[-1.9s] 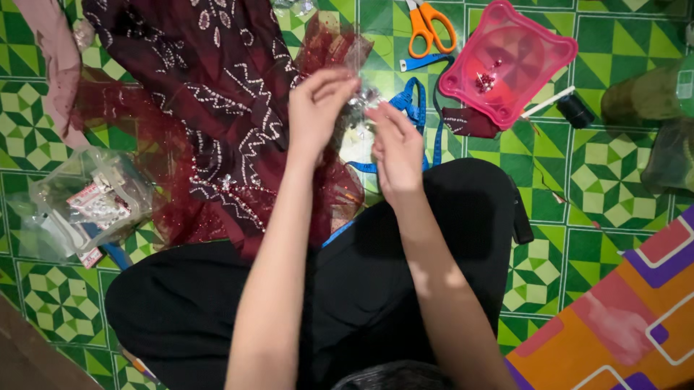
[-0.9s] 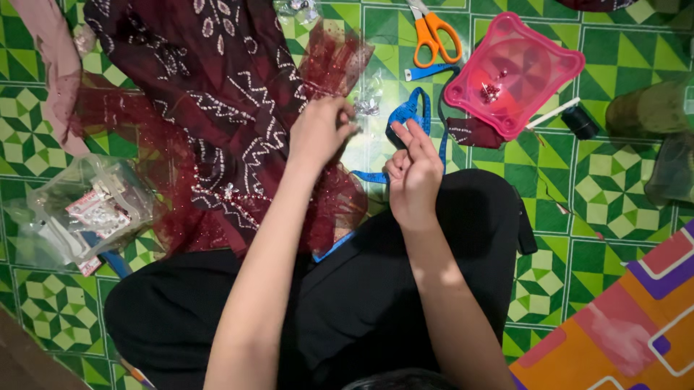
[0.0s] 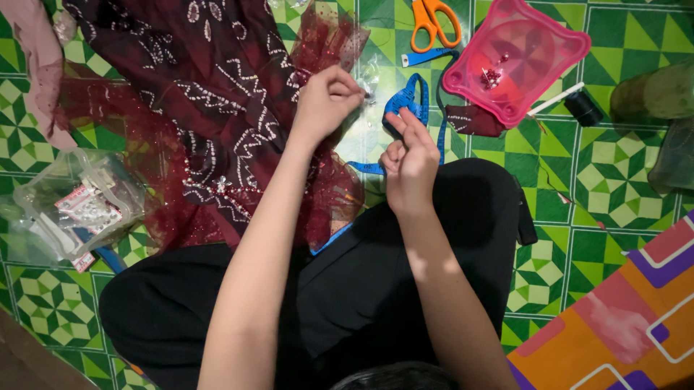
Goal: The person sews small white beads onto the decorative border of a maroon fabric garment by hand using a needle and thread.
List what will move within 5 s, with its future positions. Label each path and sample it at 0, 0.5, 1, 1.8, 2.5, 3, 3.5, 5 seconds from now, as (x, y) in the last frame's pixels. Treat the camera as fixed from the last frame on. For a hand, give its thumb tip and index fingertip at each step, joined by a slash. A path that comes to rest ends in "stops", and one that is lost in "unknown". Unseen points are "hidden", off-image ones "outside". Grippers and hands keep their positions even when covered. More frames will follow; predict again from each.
left hand: (361, 97)/(354, 88) (362, 94)/(350, 85) (360, 90)/(350, 84) (358, 100)/(357, 89) (362, 99)/(350, 79) (357, 96)/(355, 73) (362, 101)/(360, 84) (366, 125)/(367, 118)

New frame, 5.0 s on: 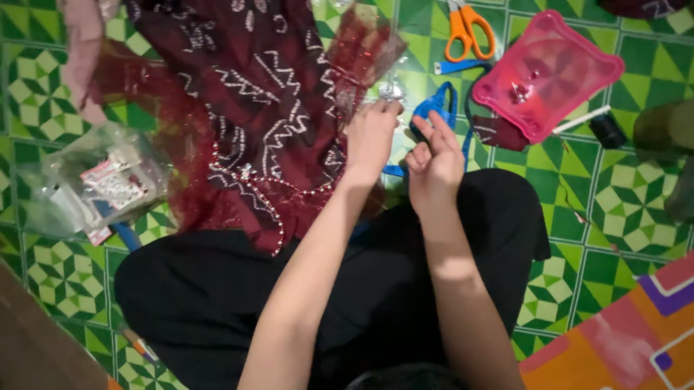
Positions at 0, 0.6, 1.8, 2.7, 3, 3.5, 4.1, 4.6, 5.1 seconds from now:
maroon beaded garment: (249, 108) (249, 108) (249, 108) (249, 108) (249, 108) (249, 108) (279, 129) (269, 132) (269, 134)
small silver rhinestone bead: hidden (254, 159) (308, 179) (305, 174) hidden hidden hidden hidden hidden
left hand: (395, 121)/(397, 115) (248, 164)/(246, 154) (286, 186)/(292, 176) (280, 184)/(286, 175) (291, 170)/(297, 161) (318, 159)/(323, 159) (287, 185)/(292, 204) (296, 172)/(307, 166) (312, 184)/(301, 164)
right hand: (440, 129)/(433, 112) (399, 175)/(391, 169) (301, 190)/(295, 185) (292, 184)/(282, 186) (303, 194)/(299, 198) (308, 231)/(317, 240) (324, 225)/(334, 230) (338, 247)/(344, 254) (364, 270)/(364, 278)

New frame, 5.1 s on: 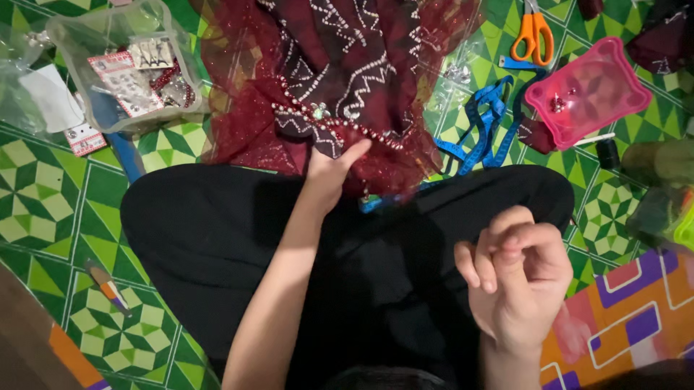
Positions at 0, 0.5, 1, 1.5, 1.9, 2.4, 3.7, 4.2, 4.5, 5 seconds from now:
maroon beaded garment: (331, 78) (332, 82) (338, 83) (337, 85) (338, 84) (338, 79) (345, 85) (347, 85) (349, 86) (351, 89)
small silver rhinestone bead: hidden (388, 151) (388, 151) (390, 153) (391, 150) (403, 154) stops
left hand: (367, 146)/(354, 121) (361, 171)/(353, 139) (362, 175)/(362, 150) (363, 173)/(371, 152) (362, 172)/(372, 152) (361, 173)/(368, 152) (369, 170)/(371, 153) (369, 170)/(373, 152) (371, 169)/(376, 153) (370, 169)/(384, 161)
right hand: (514, 245)/(508, 252) (474, 242)/(477, 237) (420, 175)/(406, 162) (416, 171)/(404, 155) (416, 169)/(404, 150) (415, 170)/(409, 152) (405, 168)/(410, 164) (404, 166)/(409, 163) (403, 165)/(409, 162) (398, 169)/(404, 169)

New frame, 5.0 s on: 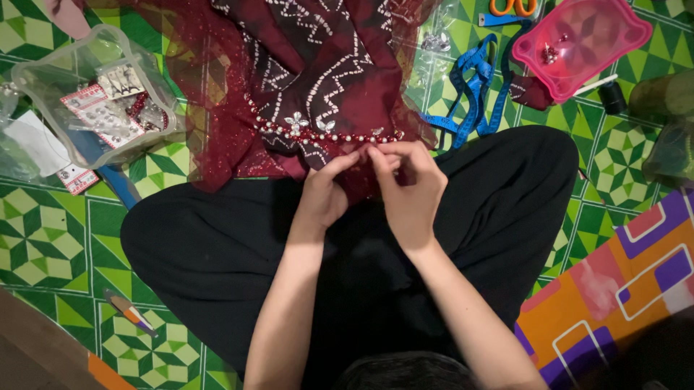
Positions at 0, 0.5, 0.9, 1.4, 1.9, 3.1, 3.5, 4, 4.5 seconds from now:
left hand: (350, 154)/(364, 143) (348, 159)/(359, 146) (348, 159)/(360, 143) (348, 160)/(356, 144) (350, 161)/(357, 144) (350, 164)/(354, 143) (347, 165)/(354, 152) (349, 165)/(353, 148) (342, 158)/(339, 134)
right hand: (374, 150)/(380, 149) (359, 149)/(373, 154) (365, 144)/(373, 154) (360, 146)/(374, 156) (362, 143)/(374, 154) (364, 144)/(377, 157) (356, 149)/(371, 160) (359, 147)/(375, 158) (401, 141)/(403, 144)

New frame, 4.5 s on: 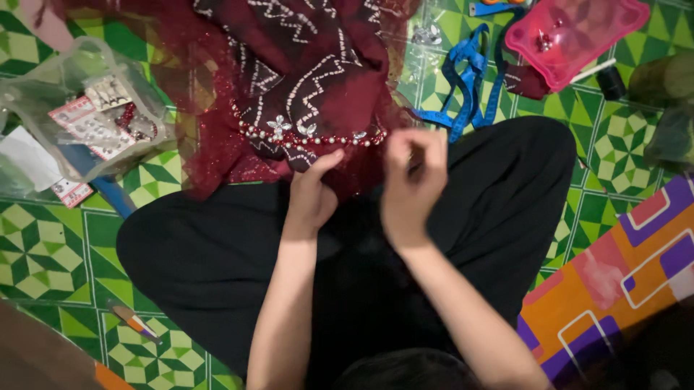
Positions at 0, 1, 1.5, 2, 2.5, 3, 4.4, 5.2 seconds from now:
left hand: (337, 155)/(333, 130) (336, 155)/(326, 124) (334, 154)/(325, 124) (333, 156)/(336, 135) (332, 158)/(336, 137) (347, 141)/(325, 117) (349, 151)/(328, 122) (350, 148)/(327, 119)
right hand: (395, 137)/(396, 140) (383, 118)/(380, 116) (470, 35)/(470, 51) (468, 54)/(468, 51) (476, 19)/(460, 16) (364, 136)/(367, 125) (366, 142)/(362, 128) (386, 137)/(377, 114)

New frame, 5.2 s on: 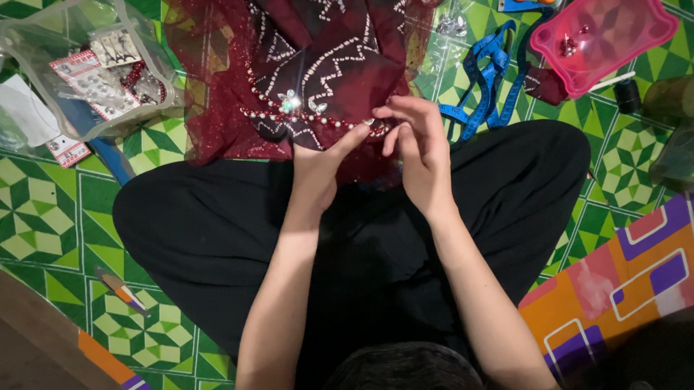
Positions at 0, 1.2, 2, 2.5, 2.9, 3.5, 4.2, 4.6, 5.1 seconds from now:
left hand: (363, 132)/(341, 101) (352, 129)/(351, 114) (354, 130)/(356, 115) (354, 128)/(350, 106) (354, 130)/(353, 108) (353, 130)/(346, 105) (353, 127)/(346, 110) (361, 120)/(340, 102) (344, 125)/(338, 101)
right hand: (402, 124)/(396, 99) (382, 125)/(383, 118) (380, 122)/(378, 117) (379, 117)/(376, 111) (377, 119)/(374, 117) (371, 126)/(367, 116) (361, 140)/(361, 142) (487, 187)/(488, 171) (520, 174)/(524, 172)

